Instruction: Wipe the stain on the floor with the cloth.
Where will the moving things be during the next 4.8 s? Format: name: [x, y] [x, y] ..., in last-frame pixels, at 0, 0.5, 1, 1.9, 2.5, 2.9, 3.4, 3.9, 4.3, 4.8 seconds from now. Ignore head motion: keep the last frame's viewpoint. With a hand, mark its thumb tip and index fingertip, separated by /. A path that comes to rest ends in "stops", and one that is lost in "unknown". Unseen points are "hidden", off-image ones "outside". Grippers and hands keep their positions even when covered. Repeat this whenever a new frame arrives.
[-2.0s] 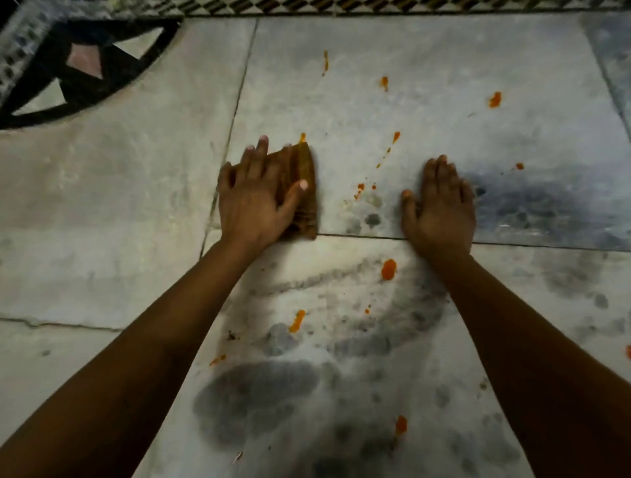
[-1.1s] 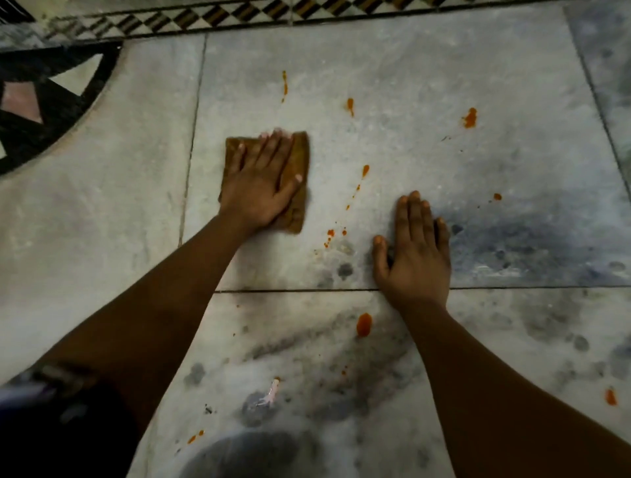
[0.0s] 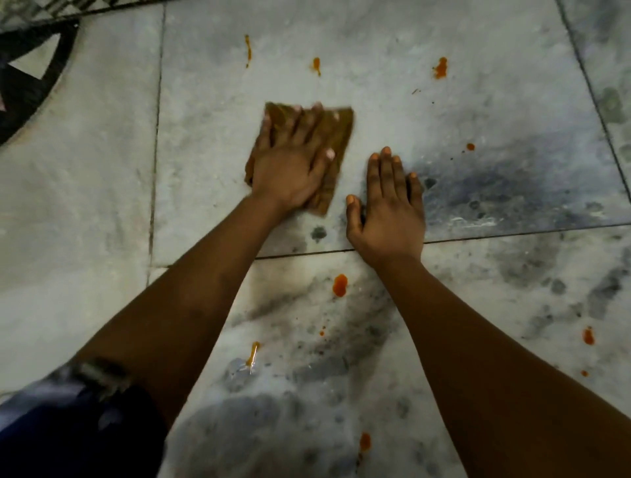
brown cloth: [300, 156] [284, 181] [215, 106] [250, 75] [316, 78] [293, 66] [279, 61] [286, 132] [339, 82] [397, 66]
left hand: [328, 150]/[331, 114] [309, 175]/[313, 138] [235, 88]/[229, 58] [273, 56]/[269, 27] [341, 70]/[350, 35] [318, 59]/[324, 26] [305, 47]/[306, 18] [318, 121]/[320, 88] [374, 64]/[370, 34] [433, 54]/[438, 25]
right hand: [353, 195]/[377, 154] [354, 196]/[378, 153] [335, 143]/[369, 102] [334, 139]/[368, 103] [335, 140]/[369, 103] [335, 140]/[369, 104] [333, 139]/[367, 98] [474, 152]/[514, 124] [495, 170]/[549, 136] [498, 167]/[551, 133]

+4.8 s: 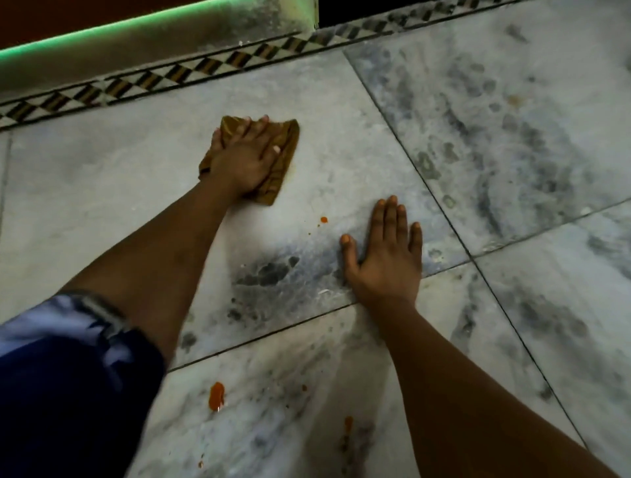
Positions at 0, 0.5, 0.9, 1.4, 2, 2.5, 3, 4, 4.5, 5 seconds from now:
brown cloth: [250, 158] [254, 160] [252, 173] [253, 208] [268, 185] [245, 207] [267, 261] outside outside outside
left hand: [276, 145]/[277, 121] [286, 147]/[282, 124] [279, 156]/[273, 133] [285, 196]/[281, 165] [305, 173]/[291, 146] [277, 192]/[261, 167] [294, 244]/[291, 210] outside outside/[14, 466] outside/[35, 472]
right hand: [348, 235]/[384, 197] [348, 233]/[385, 197] [349, 236]/[385, 197] [358, 232]/[387, 199] [356, 232]/[384, 198] [357, 233]/[385, 198] [357, 233]/[385, 199] outside/[240, 433] outside/[236, 435] outside/[238, 440]

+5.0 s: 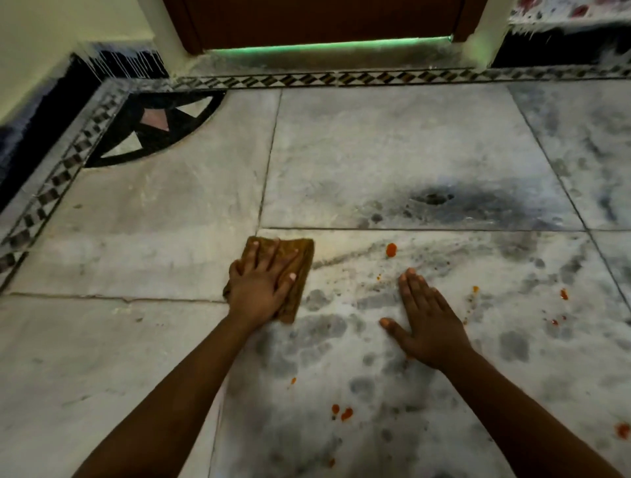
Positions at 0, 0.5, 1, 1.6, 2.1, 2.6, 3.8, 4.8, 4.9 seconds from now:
brown cloth: [270, 277] [272, 304] [294, 305] [333, 288] [365, 288] [359, 292] [394, 258] [456, 318] [459, 275]
left hand: [293, 273]/[291, 248] [293, 307]/[297, 277] [319, 309]/[310, 290] [359, 285]/[364, 254] [394, 292]/[401, 263] [387, 298]/[396, 265] [430, 251]/[423, 223] [492, 322]/[491, 283] [502, 277]/[496, 245]
right hand: [388, 318]/[402, 273] [390, 322]/[401, 269] [384, 320]/[401, 270] [403, 320]/[429, 281] [417, 324]/[435, 277] [409, 321]/[433, 279] [501, 343]/[503, 302] [558, 364]/[558, 329] [583, 364]/[591, 328]

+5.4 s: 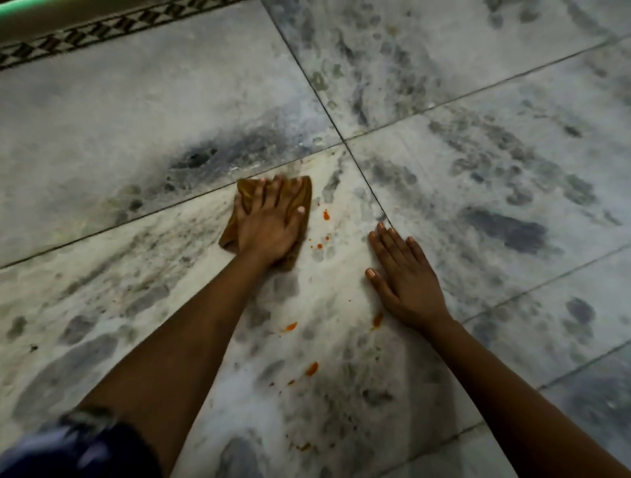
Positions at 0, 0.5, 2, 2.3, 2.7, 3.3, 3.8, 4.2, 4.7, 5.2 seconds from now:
brown cloth: [267, 220] [294, 227] [360, 303] [345, 264] [359, 353] [340, 384] [346, 444] [282, 357] [252, 346] [267, 292]
left hand: [301, 205]/[297, 178] [326, 222]/[327, 191] [402, 301]/[398, 259] [385, 260]/[377, 224] [402, 355]/[397, 310] [377, 402]/[377, 355] [393, 452]/[377, 395] [320, 347]/[298, 301] [281, 332]/[263, 291] [296, 283]/[283, 246]
right hand: [367, 263]/[373, 233] [367, 262]/[373, 233] [420, 302]/[425, 266] [417, 304]/[425, 267] [418, 304]/[425, 266] [425, 308]/[428, 268] [419, 324]/[427, 283] [406, 330]/[416, 288] [356, 330]/[362, 287] [356, 329]/[362, 287]

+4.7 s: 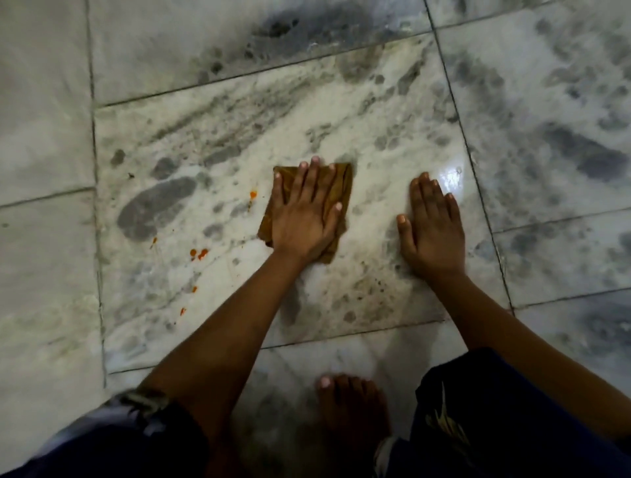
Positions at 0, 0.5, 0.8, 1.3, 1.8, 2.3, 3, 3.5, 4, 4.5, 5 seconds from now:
brown cloth: [307, 210] [327, 170] [326, 268] [251, 235] [219, 220] [202, 215] [222, 250] [192, 250] [150, 266] [149, 318] [155, 328]
left hand: [335, 202]/[325, 166] [355, 164]/[350, 128] [357, 263]/[345, 225] [280, 227]/[258, 196] [243, 208]/[221, 180] [226, 202]/[203, 174] [249, 237]/[231, 205] [213, 230]/[187, 207] [173, 248]/[145, 227] [178, 318]/[170, 278] [179, 348]/[193, 308]
right hand: [403, 214]/[416, 181] [403, 213]/[416, 180] [404, 214]/[418, 181] [339, 213]/[346, 179] [326, 210]/[333, 175] [327, 210]/[333, 175] [277, 212]/[276, 176] [277, 212]/[277, 174] [276, 212]/[278, 175] [303, 241]/[305, 203] [303, 241]/[302, 203]

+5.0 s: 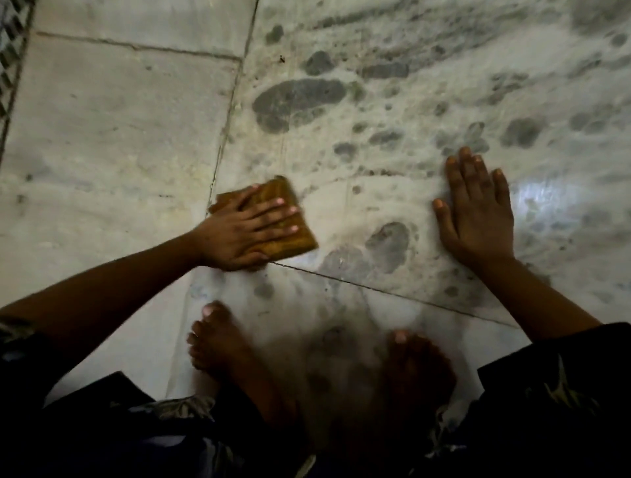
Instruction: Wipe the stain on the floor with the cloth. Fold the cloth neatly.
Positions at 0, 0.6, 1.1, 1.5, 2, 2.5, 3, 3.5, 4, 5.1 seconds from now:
brown cloth: [261, 222] [271, 201] [369, 204] [310, 184] [299, 177] [299, 174] [292, 81] outside hidden hidden
left hand: [275, 250]/[299, 218] [293, 214]/[299, 176] [382, 237]/[400, 207] [336, 218]/[349, 178] [327, 179]/[323, 136] [293, 142]/[302, 131] [276, 40]/[295, 54] outside unknown
right hand: [437, 197]/[453, 156] [439, 197]/[453, 156] [449, 191]/[459, 158] [446, 193]/[459, 157] [444, 194]/[456, 160] [431, 180]/[450, 138] [423, 72]/[446, 19] outside unknown

